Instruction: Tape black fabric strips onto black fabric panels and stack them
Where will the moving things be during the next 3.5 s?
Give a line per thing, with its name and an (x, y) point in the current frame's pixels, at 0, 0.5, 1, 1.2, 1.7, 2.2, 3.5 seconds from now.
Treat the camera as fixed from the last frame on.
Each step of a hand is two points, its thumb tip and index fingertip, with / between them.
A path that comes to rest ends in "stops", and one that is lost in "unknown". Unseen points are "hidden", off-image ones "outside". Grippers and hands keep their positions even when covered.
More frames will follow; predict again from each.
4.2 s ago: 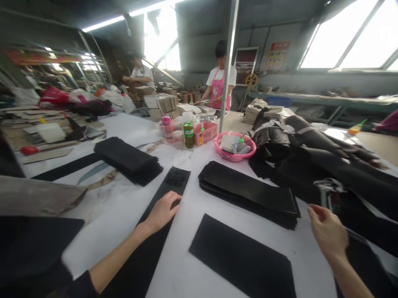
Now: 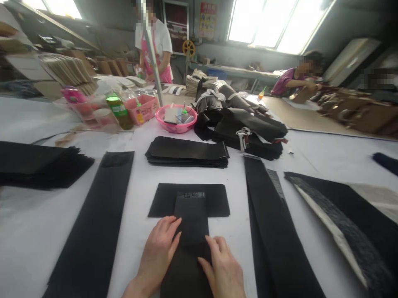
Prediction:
long black fabric strip with taped end: (277, 228) (277, 228) (282, 233) (282, 235) (284, 242) (286, 242) (294, 221)
left hand: (176, 232)/(181, 220) (179, 239)/(180, 226) (176, 238)/(178, 226) (176, 238)/(178, 227) stops
right hand: (208, 254)/(207, 238) (279, 259)/(278, 233) (296, 253)/(281, 237) (291, 257)/(280, 239) (293, 250)/(283, 238) (293, 265)/(284, 246) (305, 237)/(300, 234)

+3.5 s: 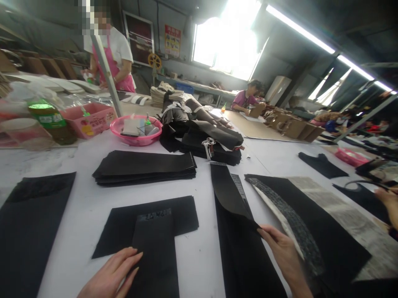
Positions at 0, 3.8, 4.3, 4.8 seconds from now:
long black fabric strip with taped end: (239, 219) hidden hidden (227, 214)

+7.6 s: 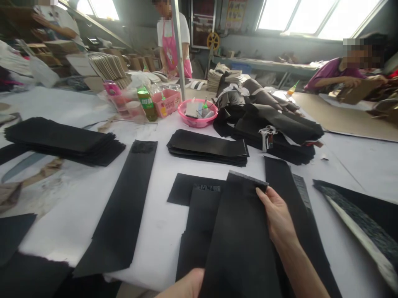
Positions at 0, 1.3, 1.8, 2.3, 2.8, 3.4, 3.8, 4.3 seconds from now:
long black fabric strip with taped end: (239, 244) (204, 240) (203, 235) stops
left hand: outside (194, 194)/(192, 201) stops
right hand: (257, 188)/(255, 184) (219, 194)/(219, 201) stops

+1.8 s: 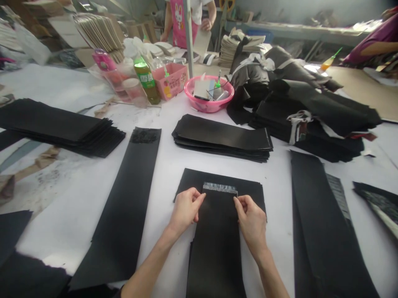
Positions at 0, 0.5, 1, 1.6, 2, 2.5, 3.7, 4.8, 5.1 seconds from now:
left hand: (206, 193)/(200, 204) (206, 194)/(200, 204) (206, 194)/(200, 204) (206, 193)/(201, 204) (206, 194)/(200, 204) (206, 194)/(201, 204) (205, 195)/(201, 202) (210, 198)/(216, 193) (210, 193)/(208, 195)
right hand: (236, 198)/(238, 206) (237, 197)/(238, 204) (236, 196)/(238, 203) (236, 196)/(238, 203) (236, 196)/(238, 202) (236, 196)/(238, 203) (236, 198)/(239, 200) (225, 189)/(223, 185) (224, 188)/(225, 187)

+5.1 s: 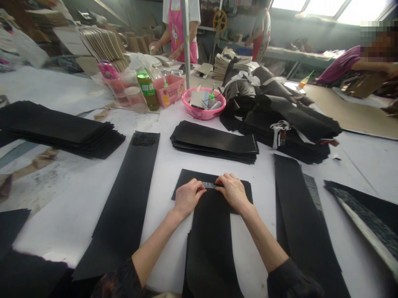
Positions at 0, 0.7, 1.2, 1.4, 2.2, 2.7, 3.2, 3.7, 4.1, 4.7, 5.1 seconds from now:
long black fabric strip with taped end: (211, 244) (210, 244) (211, 243) (211, 243) (212, 240) (212, 241) (212, 243) (211, 243) (212, 243) (211, 245) (215, 255)
left hand: (205, 190)/(203, 192) (207, 189)/(209, 186) (206, 189)/(212, 185) (207, 190)/(212, 185) (204, 189)/(210, 185) (201, 190)/(208, 186) (196, 190)/(204, 187) (195, 191)/(201, 187) (197, 191)/(200, 188) (206, 187)/(208, 182) (216, 194)/(215, 198)
right hand: (217, 186)/(218, 185) (217, 187)/(215, 185) (219, 189)/(214, 190) (219, 190)/(215, 188) (222, 190)/(217, 188) (226, 191)/(220, 188) (230, 191)/(222, 189) (236, 193)/(226, 190) (237, 189)/(232, 189) (219, 190)/(220, 189) (221, 192)/(219, 195)

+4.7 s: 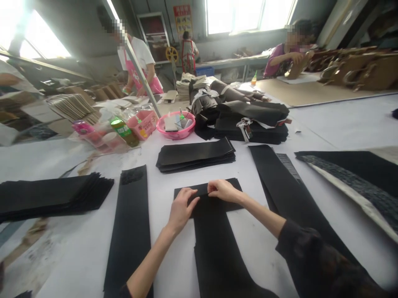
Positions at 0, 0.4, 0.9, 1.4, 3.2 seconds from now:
long black fabric strip with taped end: (217, 247) (218, 252) (212, 245) (216, 232) (193, 149)
left hand: (197, 197)/(198, 192) (205, 199)/(205, 203) (198, 201)/(199, 206) (199, 203)/(201, 205) (158, 146)/(158, 147)
right hand: (211, 195)/(211, 194) (209, 195)/(209, 199) (220, 190)/(216, 188) (214, 197)/(217, 203) (229, 139)/(230, 138)

